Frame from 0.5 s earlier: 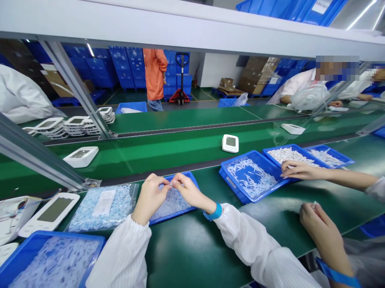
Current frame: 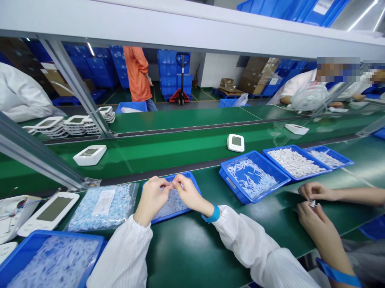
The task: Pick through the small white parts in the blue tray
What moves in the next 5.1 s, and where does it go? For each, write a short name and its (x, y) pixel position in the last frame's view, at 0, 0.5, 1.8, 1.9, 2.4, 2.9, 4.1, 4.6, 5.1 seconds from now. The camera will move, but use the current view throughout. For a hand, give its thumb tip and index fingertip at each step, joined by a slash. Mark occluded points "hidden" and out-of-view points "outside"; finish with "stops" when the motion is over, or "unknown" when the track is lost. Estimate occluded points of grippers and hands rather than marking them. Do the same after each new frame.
small pale plastic part: (171, 185) (172, 186) (171, 183) (171, 183) hidden hidden (173, 185) (173, 185) (247, 160)
left hand: (169, 185)/(170, 187) (167, 185)/(173, 188) (167, 184)/(169, 187) (166, 185)/(168, 190) (164, 190)/(169, 193) (165, 191)/(172, 194) (170, 187)/(172, 192) (167, 190)/(172, 194) (162, 195)/(167, 192)
right hand: (174, 182)/(175, 187) (176, 186)/(173, 191) (175, 184)/(174, 190) (174, 185)/(174, 190) (182, 190)/(175, 192) (183, 191)/(176, 194) (179, 187)/(175, 191) (175, 187)/(174, 193) (248, 163)/(247, 164)

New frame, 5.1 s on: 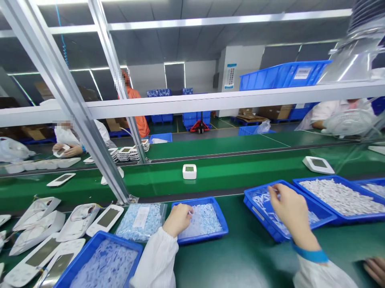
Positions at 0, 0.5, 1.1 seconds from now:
right hand: (269, 191)/(269, 192) (215, 210)/(212, 211) (205, 207)/(205, 213)

